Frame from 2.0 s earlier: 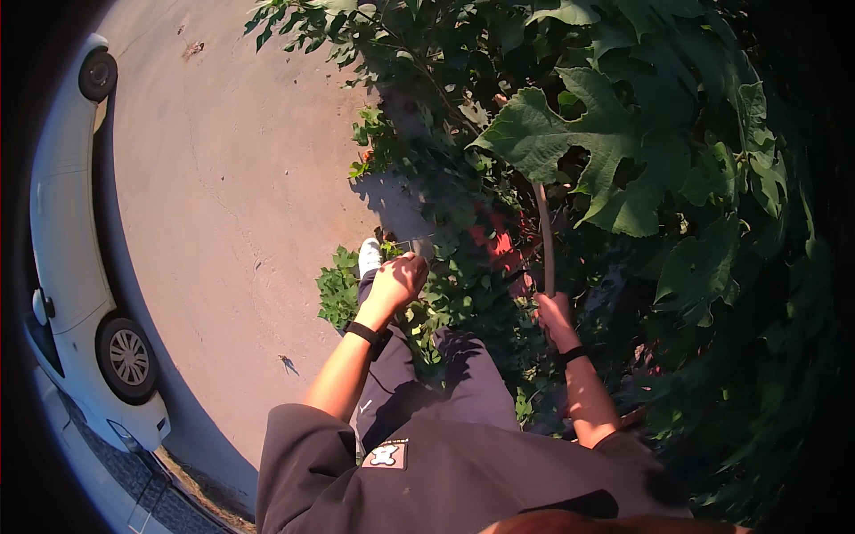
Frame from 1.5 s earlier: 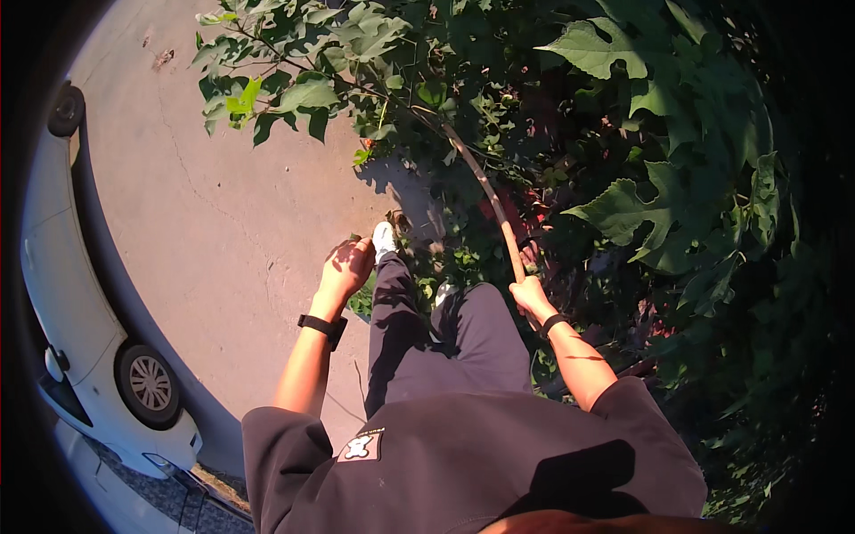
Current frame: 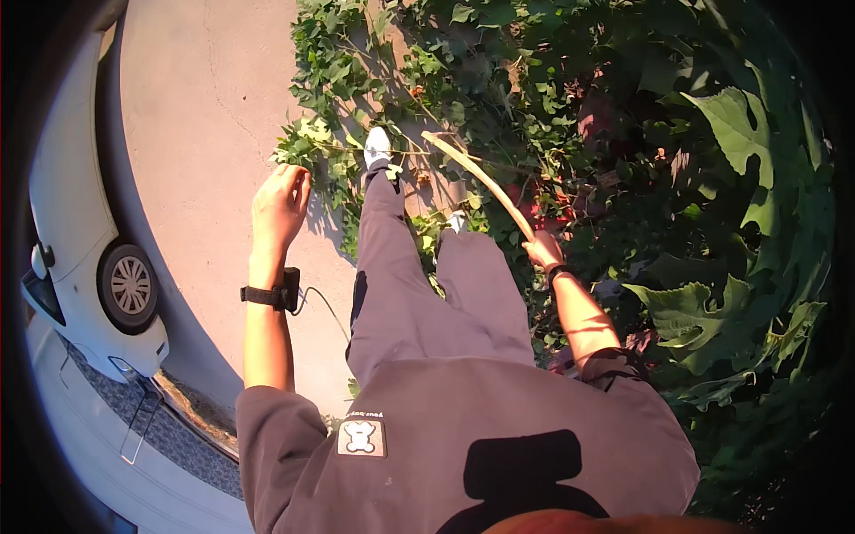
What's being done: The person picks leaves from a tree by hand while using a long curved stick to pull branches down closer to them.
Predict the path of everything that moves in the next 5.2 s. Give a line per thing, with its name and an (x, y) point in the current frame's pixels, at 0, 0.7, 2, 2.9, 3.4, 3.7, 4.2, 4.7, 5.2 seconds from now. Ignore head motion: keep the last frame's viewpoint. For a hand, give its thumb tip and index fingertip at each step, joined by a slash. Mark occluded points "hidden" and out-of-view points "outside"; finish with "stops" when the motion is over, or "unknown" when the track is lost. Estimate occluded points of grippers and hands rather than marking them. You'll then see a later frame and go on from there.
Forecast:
long curved wooden stick: (489, 182) (498, 165) (433, 158) (515, 183) (545, 204) (556, 306) (609, 313) (616, 301) (602, 308)
left hand: (306, 177)/(304, 174) (320, 196)/(319, 195) (361, 195)/(358, 195) (354, 181)/(349, 185) (295, 72)/(291, 57) (764, 309)/(809, 297) (676, 226)/(704, 212) unknown
right hand: (523, 244)/(532, 245) (542, 218)/(546, 222) (496, 218)/(501, 218) (555, 281)/(559, 278) (540, 312)/(549, 309) (508, 365)/(508, 367) (541, 374)/(538, 376) (560, 364)/(557, 367) (567, 361)/(568, 364)

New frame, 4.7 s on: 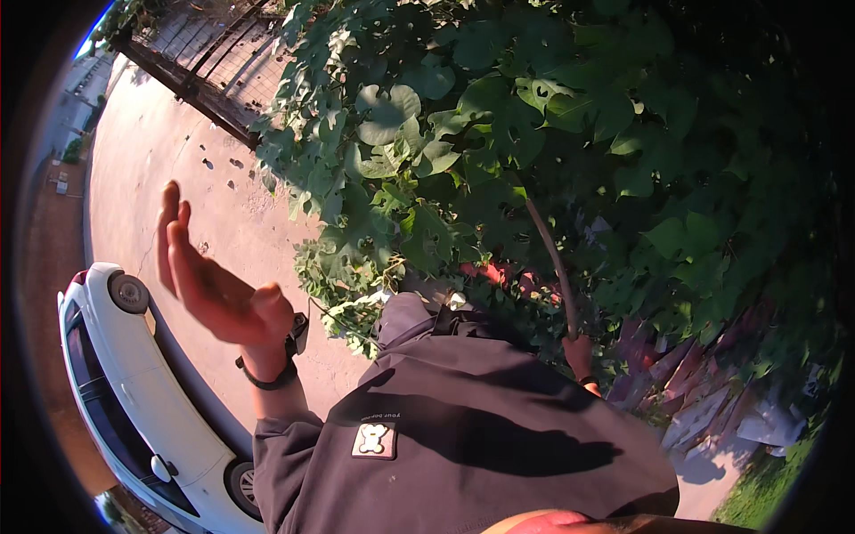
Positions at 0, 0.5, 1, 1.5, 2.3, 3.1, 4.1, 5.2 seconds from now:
long curved wooden stick: (556, 258) (552, 273) (548, 262) (554, 273) (562, 234) (534, 121) (490, 156) (497, 155)
large leafy branch: (361, 154) (361, 154) (361, 154) (361, 154) (349, 139) (355, 114) (347, 126) (357, 191)
left hand: (276, 279)/(166, 218) (248, 491)/(128, 463) (316, 476)/(256, 468) (475, 148)/(471, 98) (364, 193)/(360, 186) (357, 216)/(366, 203) (405, 238)/(402, 227) (535, 166)/(529, 155)
right hand: (563, 340)/(569, 344) (566, 333)/(575, 335) (562, 340)/(568, 342) (561, 352)/(567, 349) (559, 339)/(564, 347) (538, 169)/(537, 189) (499, 177)/(503, 201) (515, 191)/(515, 212)

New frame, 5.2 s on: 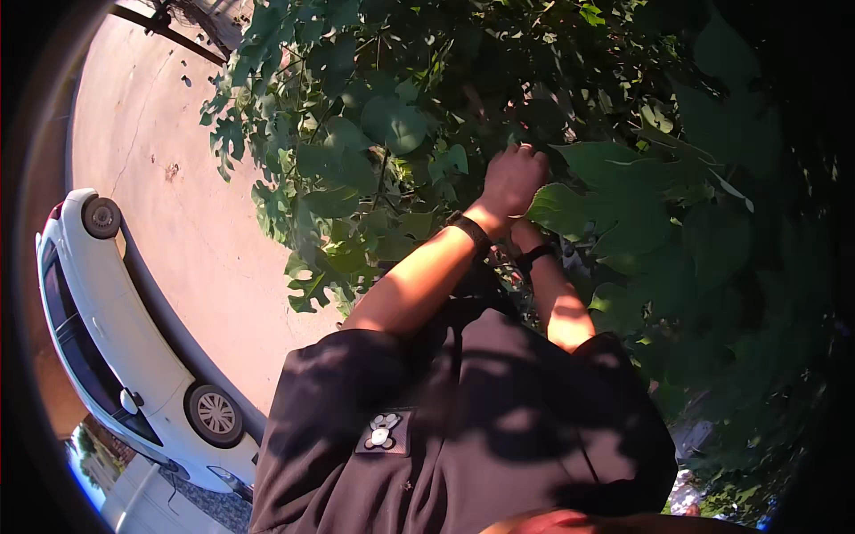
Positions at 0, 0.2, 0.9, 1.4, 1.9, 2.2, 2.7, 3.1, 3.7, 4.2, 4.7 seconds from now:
long curved wooden stick: (497, 139) (499, 140) (508, 147) (536, 160) (606, 53) (622, 49) (585, 88) (572, 86) (551, 83) (642, 6) (570, 65)
large leafy branch: (327, 154) (327, 154) (333, 112) (331, 106) (342, 107) (334, 100) (324, 102) (348, 115) (356, 68) (352, 69) (375, 73)
left hand: (531, 185)/(529, 168) (487, 179)/(479, 164) (439, 174)/(430, 160) (393, 217)/(383, 208) (390, 224)/(379, 219) (384, 218)/(374, 214) (375, 205)/(366, 202) (460, 155)/(448, 138) (405, 120)/(400, 111) (396, 134)/(389, 111) (419, 161)/(411, 133)
right hand: (504, 190)/(497, 208) (508, 190)/(501, 210) (508, 206)/(500, 232) (532, 244)/(528, 266) (577, 130)/(581, 141) (577, 130)/(582, 140) (567, 175)/(572, 185) unknown

